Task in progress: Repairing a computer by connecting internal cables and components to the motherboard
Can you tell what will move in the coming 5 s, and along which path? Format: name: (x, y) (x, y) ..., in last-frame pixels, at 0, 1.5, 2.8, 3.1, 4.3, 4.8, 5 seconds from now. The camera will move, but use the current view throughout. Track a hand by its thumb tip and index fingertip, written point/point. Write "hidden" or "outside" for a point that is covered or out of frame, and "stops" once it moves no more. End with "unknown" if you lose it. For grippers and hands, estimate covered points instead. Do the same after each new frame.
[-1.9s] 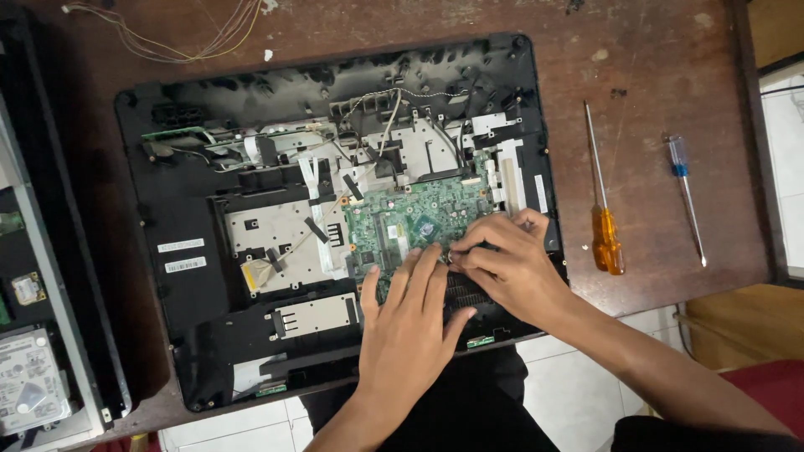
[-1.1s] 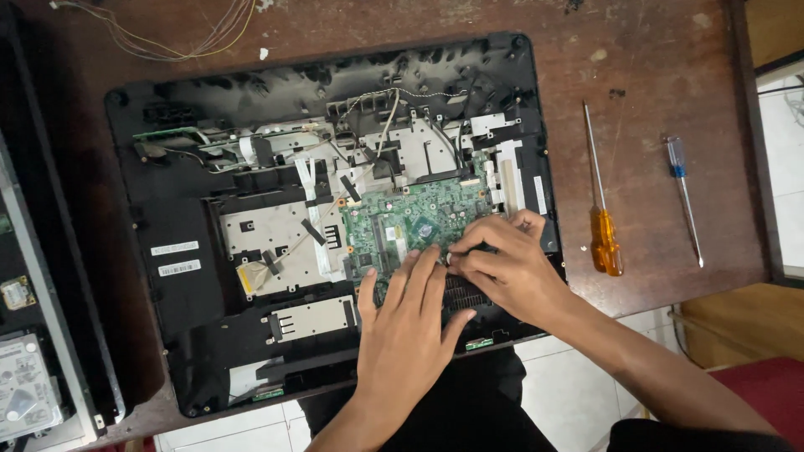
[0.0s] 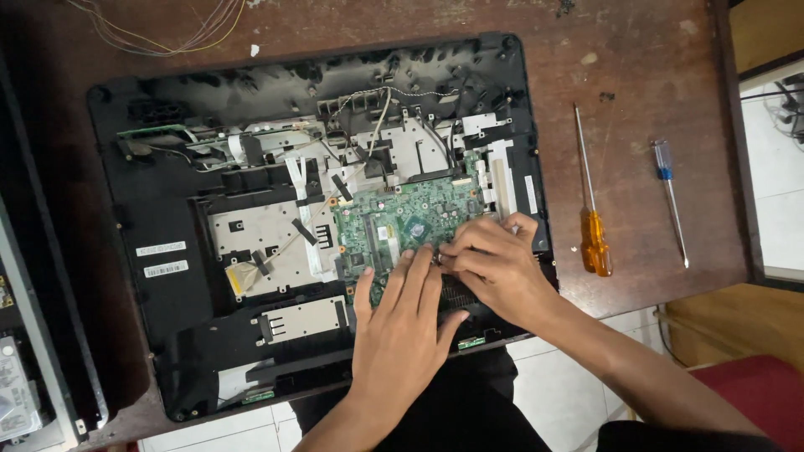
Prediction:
left hand: (464, 309)/(434, 268) (457, 302)/(432, 270) (459, 305)/(430, 268) (457, 304)/(431, 265) (439, 298)/(431, 262) stops
right hand: (446, 258)/(451, 272) (454, 257)/(446, 243) (451, 273)/(446, 249) (457, 274)/(444, 252) (451, 259)/(449, 243) (449, 255)/(447, 250) (449, 261)/(449, 243)

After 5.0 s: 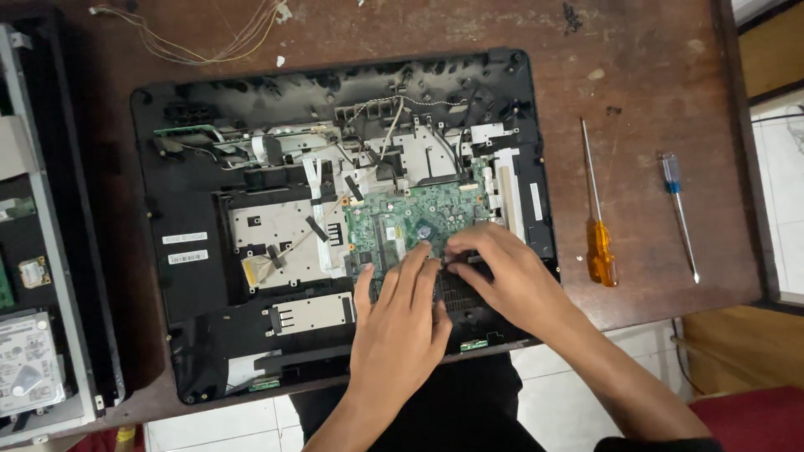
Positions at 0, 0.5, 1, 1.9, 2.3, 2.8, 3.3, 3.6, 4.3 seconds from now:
left hand: (437, 302)/(435, 264) (436, 302)/(433, 263) (436, 300)/(435, 264) (440, 307)/(450, 263) (439, 306)/(440, 266) (440, 305)/(438, 263) (442, 307)/(442, 262) (442, 319)/(452, 265) (444, 316)/(452, 268)
right hand: (452, 264)/(452, 245) (451, 264)/(451, 242) (455, 265)/(451, 241) (455, 265)/(456, 238) (463, 267)/(463, 242) (461, 265)/(464, 240) (458, 262)/(464, 247) (459, 269)/(465, 250) (479, 287)/(466, 253)

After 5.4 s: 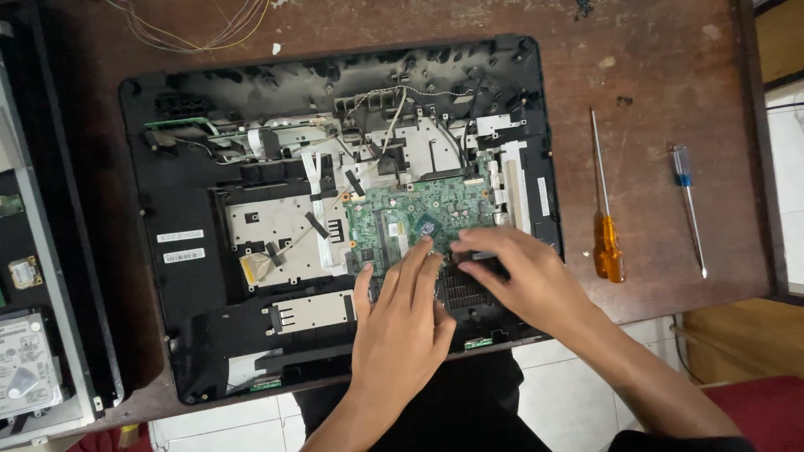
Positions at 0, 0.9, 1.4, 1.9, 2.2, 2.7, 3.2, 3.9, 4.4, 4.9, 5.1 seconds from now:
left hand: (436, 305)/(438, 261) (439, 307)/(439, 260) (443, 313)/(450, 260) (440, 304)/(456, 265) (443, 300)/(454, 263) (442, 301)/(446, 268) (434, 302)/(432, 284) (435, 302)/(435, 280) (436, 300)/(435, 279) (444, 296)/(430, 295) (423, 295)/(421, 294)
right hand: (462, 267)/(463, 239) (458, 260)/(456, 232) (464, 262)/(471, 244) (458, 256)/(469, 245) (459, 263)/(462, 247) (480, 269)/(458, 249) (460, 257)/(455, 247) (459, 258)/(455, 250) (457, 271)/(452, 237) (508, 286)/(508, 268) (521, 307)/(518, 296)

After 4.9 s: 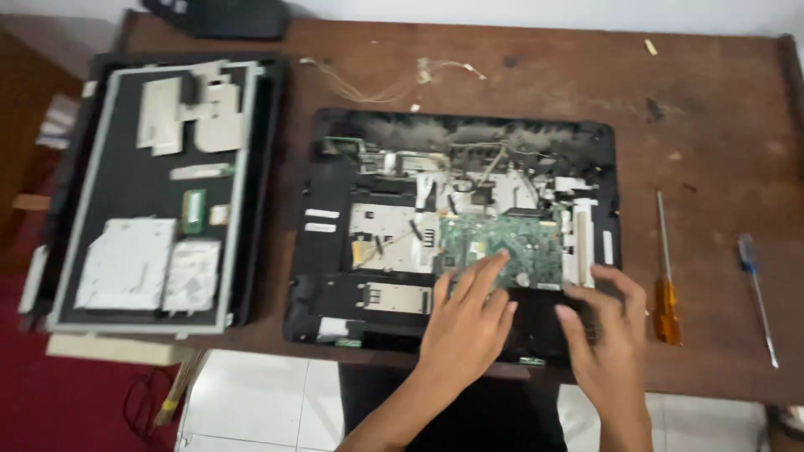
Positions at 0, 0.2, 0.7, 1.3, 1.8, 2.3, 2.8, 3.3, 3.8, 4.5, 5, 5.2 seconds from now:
left hand: (514, 306)/(500, 306) (496, 302)/(495, 300) (495, 314)/(506, 300) (510, 303)/(505, 290) (509, 307)/(500, 287) (511, 306)/(499, 285) (515, 309)/(500, 287) (399, 257)/(400, 238) (388, 254)/(398, 232) (383, 246)/(397, 228) (381, 256)/(397, 229) (383, 266)/(403, 230)
right hand: (572, 308)/(574, 295) (582, 327)/(580, 320) (568, 326)/(584, 300) (533, 315)/(551, 294) (525, 313)/(546, 289) (526, 314)/(543, 289) (525, 315)/(543, 290) (518, 315)/(540, 292) (518, 316)/(541, 296) (515, 319)/(532, 298) stops

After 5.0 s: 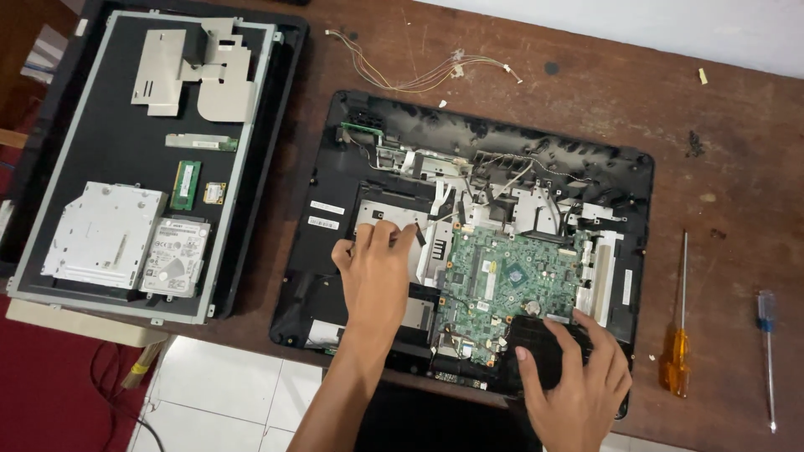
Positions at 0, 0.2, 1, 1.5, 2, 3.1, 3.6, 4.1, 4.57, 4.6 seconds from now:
left hand: (389, 256)/(411, 231) (390, 267)/(417, 233) (409, 256)/(413, 253) (409, 259)/(415, 250) (409, 258)/(416, 248) (412, 254)/(415, 248) (376, 271)/(390, 274) (378, 303)/(397, 261) (386, 301)/(395, 260) (386, 302)/(396, 259)
right hand: (523, 344)/(549, 323) (523, 345)/(549, 322) (522, 346)/(556, 321) (522, 344)/(556, 318) (520, 342)/(554, 317) (519, 340)/(553, 317) (519, 342)/(550, 318) (548, 354)/(544, 373) (525, 360)/(558, 330) (525, 360)/(557, 329)

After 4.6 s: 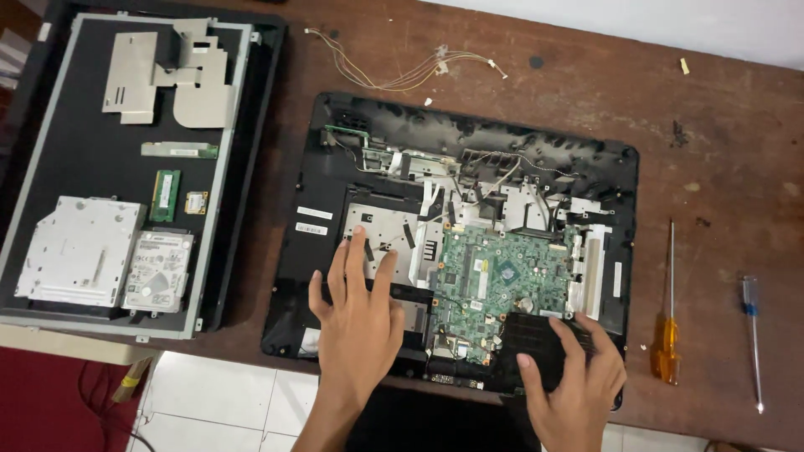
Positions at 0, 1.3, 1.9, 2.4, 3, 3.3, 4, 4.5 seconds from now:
left hand: (383, 303)/(391, 260) (362, 306)/(386, 297) (360, 308)/(378, 290) (376, 306)/(385, 299) (381, 302)/(389, 299) (386, 304)/(396, 295) (396, 295)/(403, 296) (394, 300)/(412, 292)
right hand: (524, 354)/(555, 322) (520, 346)/(546, 316) (520, 348)/(546, 318) (518, 346)/(544, 318) stops

